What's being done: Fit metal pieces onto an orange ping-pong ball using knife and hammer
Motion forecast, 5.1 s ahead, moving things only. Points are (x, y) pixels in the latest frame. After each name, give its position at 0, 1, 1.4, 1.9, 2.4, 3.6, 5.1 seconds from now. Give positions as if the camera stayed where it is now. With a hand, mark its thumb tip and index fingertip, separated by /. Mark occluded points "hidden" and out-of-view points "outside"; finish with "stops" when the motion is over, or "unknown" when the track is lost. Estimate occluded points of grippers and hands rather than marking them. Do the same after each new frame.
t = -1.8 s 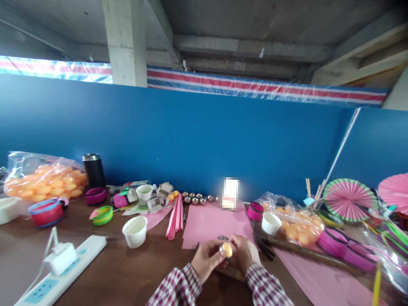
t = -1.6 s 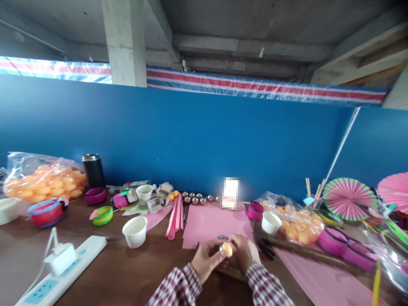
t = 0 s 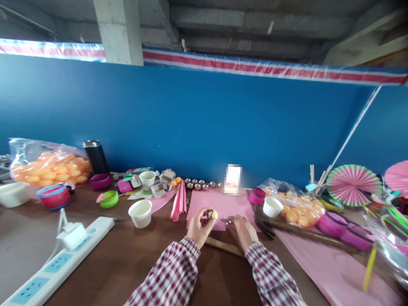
orange ping-pong ball with metal shell: (211, 215) (195, 207) (201, 213) (202, 212) (203, 215) (206, 218) hidden
wooden-handled hammer: (235, 250) (242, 260) (310, 293) (286, 261) (294, 266) stops
left hand: (215, 219)/(212, 209) (199, 209)/(196, 203) (205, 215)/(202, 208) (205, 215)/(201, 208) (206, 219)/(203, 209) (208, 222)/(206, 213) unknown
right hand: (230, 225)/(227, 220) (230, 253)/(224, 249) (285, 272)/(276, 263) (268, 249)/(262, 244) (275, 254)/(269, 241) (235, 231)/(234, 235) unknown

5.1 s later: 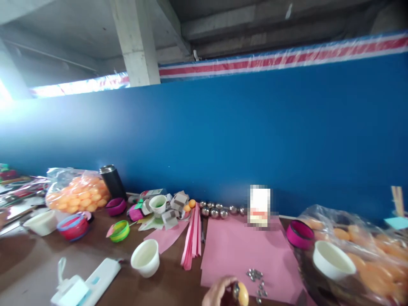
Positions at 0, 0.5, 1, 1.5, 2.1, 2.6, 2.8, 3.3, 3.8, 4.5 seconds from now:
orange ping-pong ball with metal shell: hidden hidden (240, 292) outside outside outside outside outside stops

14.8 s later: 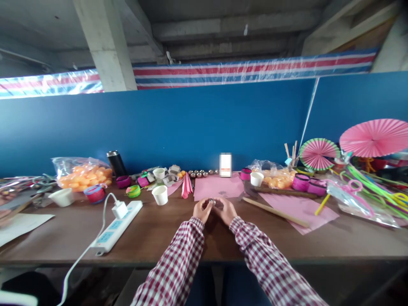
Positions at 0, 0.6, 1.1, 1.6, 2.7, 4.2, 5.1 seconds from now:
orange ping-pong ball with metal shell: (212, 202) (212, 203) (212, 201) (213, 202) (205, 199) stops
wooden-handled hammer: (273, 211) (273, 211) (273, 211) (273, 211) (273, 211) (273, 211) (263, 209)
left hand: (213, 201)/(213, 199) (213, 201)/(213, 199) (211, 200)/(212, 198) (212, 201)/(212, 198) (203, 195)/(205, 194) (206, 196)/(204, 194) (209, 199)/(205, 193)
right hand: (213, 206)/(213, 198) (212, 206)/(212, 199) (212, 208)/(213, 198) (212, 208)/(212, 199) (234, 191)/(232, 190) (254, 204)/(253, 202) (252, 204)/(249, 198)

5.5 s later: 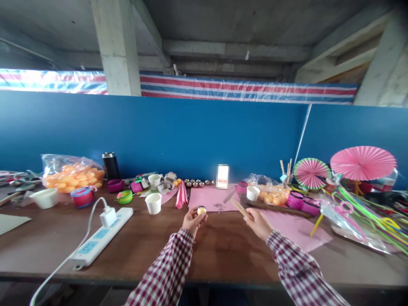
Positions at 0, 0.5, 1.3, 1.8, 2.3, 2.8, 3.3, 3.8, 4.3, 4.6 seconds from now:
wooden-handled hammer: (252, 221) (233, 231) (228, 235) (227, 238) (232, 238) (232, 240) (229, 241) (234, 241) (231, 241) (229, 240)
right hand: (245, 216)/(244, 215) (228, 225)/(225, 210) (225, 227)/(220, 212) (225, 229)/(219, 215) (227, 228)/(223, 212) (227, 229)/(223, 215) (225, 230)/(222, 217) (227, 227)/(226, 213) (227, 228)/(224, 216) (226, 229)/(223, 217)

